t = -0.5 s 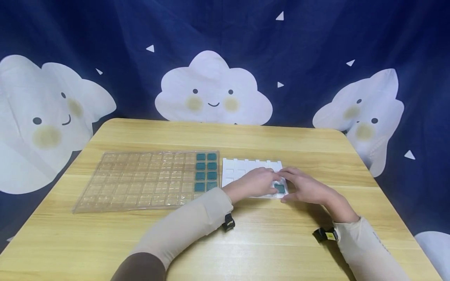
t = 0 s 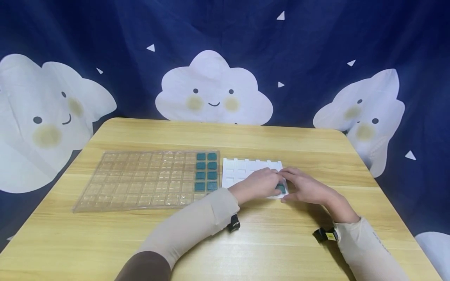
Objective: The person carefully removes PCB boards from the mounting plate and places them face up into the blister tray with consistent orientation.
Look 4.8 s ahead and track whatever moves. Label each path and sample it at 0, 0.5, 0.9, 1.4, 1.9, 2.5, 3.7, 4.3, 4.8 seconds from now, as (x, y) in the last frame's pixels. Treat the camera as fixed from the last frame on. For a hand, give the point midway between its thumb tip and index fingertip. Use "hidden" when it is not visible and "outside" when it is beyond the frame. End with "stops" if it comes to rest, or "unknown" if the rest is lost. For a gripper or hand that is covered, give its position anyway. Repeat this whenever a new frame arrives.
small green square PCB board: (281, 189) (281, 189) (282, 188) (272, 185) (261, 184) (248, 181) (222, 184) (211, 189) (202, 192)
left hand: (280, 190) (281, 191) (280, 192) (272, 188) (262, 186) (249, 183) (223, 186) (212, 190) (204, 195)

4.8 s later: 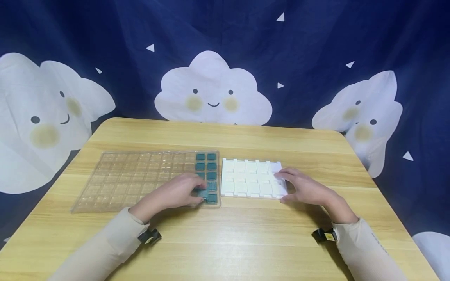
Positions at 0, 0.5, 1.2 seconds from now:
left hand: (203, 195) (199, 200) (198, 204)

